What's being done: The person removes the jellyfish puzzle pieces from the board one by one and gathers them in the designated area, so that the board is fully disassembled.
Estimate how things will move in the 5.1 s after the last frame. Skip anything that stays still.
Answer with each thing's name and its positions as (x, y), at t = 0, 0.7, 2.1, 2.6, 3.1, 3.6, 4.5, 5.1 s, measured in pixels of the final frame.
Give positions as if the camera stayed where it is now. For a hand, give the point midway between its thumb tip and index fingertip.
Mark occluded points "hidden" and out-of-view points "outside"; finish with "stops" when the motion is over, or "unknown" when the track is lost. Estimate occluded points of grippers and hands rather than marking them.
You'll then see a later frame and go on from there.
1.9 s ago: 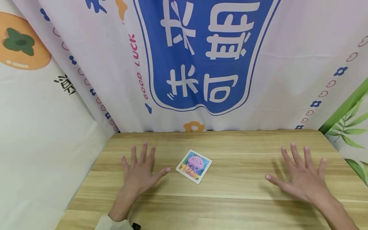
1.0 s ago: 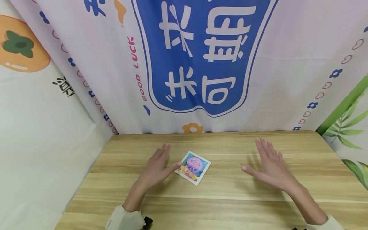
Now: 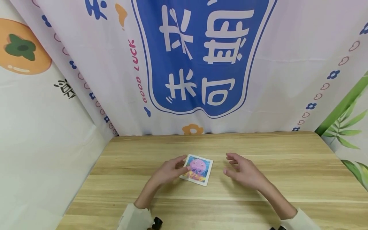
white square jellyfish puzzle board: (197, 170) (214, 172) stops
blue and pink corner puzzle piece: (192, 161) (206, 164) stops
pink jellyfish face puzzle piece: (199, 163) (213, 165) stops
blue and pink corner puzzle piece: (206, 165) (221, 164) (221, 166) hidden hidden hidden hidden hidden
green and purple puzzle piece: (190, 168) (206, 172) stops
left hand: (184, 161) (201, 170) (199, 175) (199, 179) stops
right hand: (220, 161) (219, 173) (220, 168) (209, 164) (203, 165) stops

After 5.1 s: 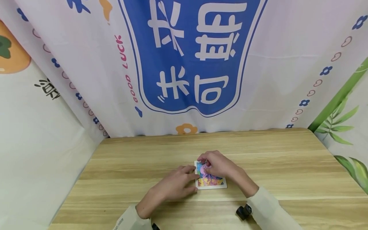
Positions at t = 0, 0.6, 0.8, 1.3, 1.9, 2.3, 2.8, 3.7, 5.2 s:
blue and pink corner puzzle piece: (201, 166) (201, 166) (201, 166) (201, 166) (201, 165) (202, 166) (203, 165) (232, 166) (232, 163)
right hand: (196, 165) (197, 166) (197, 166) (197, 167) (196, 164) (196, 162) (198, 162) (226, 162) (225, 159)

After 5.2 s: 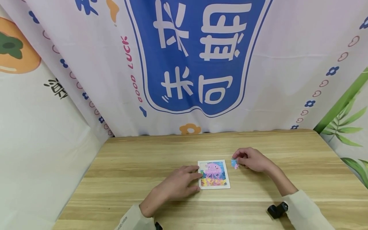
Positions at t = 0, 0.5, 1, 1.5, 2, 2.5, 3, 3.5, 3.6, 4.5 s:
pink jellyfish face puzzle piece: (212, 167) (212, 167) (212, 167) (212, 167) (212, 167) (212, 166) (212, 166) (213, 164) (214, 164) (238, 162)
right hand: (229, 159) (217, 161) (207, 167) (207, 167) (207, 166) (208, 166) (207, 166) (209, 161) (211, 160) (234, 159)

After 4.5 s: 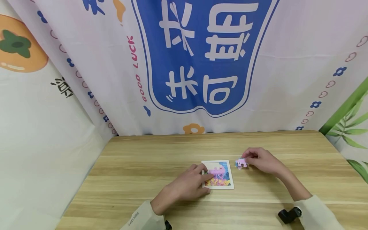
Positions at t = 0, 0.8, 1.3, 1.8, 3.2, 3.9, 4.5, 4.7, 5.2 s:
pink jellyfish face puzzle piece: (242, 163) (254, 164) (251, 164) (251, 164) hidden hidden hidden hidden hidden
right hand: (238, 159) (249, 161) (247, 162) (246, 163) (222, 164) (217, 167) stops

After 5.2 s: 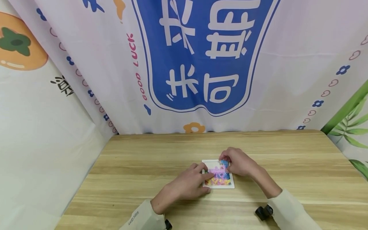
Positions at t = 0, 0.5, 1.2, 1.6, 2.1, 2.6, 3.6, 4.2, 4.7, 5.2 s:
blue and pink corner puzzle piece: (224, 164) (223, 164) (224, 164) (236, 163) (252, 163) (265, 164) stops
right hand: (218, 166) (219, 164) (220, 161) (231, 160) (246, 160) (259, 161) stops

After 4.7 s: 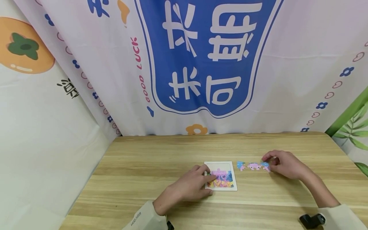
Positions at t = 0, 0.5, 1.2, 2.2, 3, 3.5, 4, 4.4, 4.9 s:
green and purple puzzle piece: hidden hidden (211, 175) (211, 175) (211, 175) (211, 175) (211, 174) (211, 173) (227, 172)
left hand: (210, 184) (209, 184) (203, 190) stops
right hand: (260, 165) (259, 164) (230, 166) (208, 174) (207, 174) (206, 173) (206, 171) (207, 170) (222, 169)

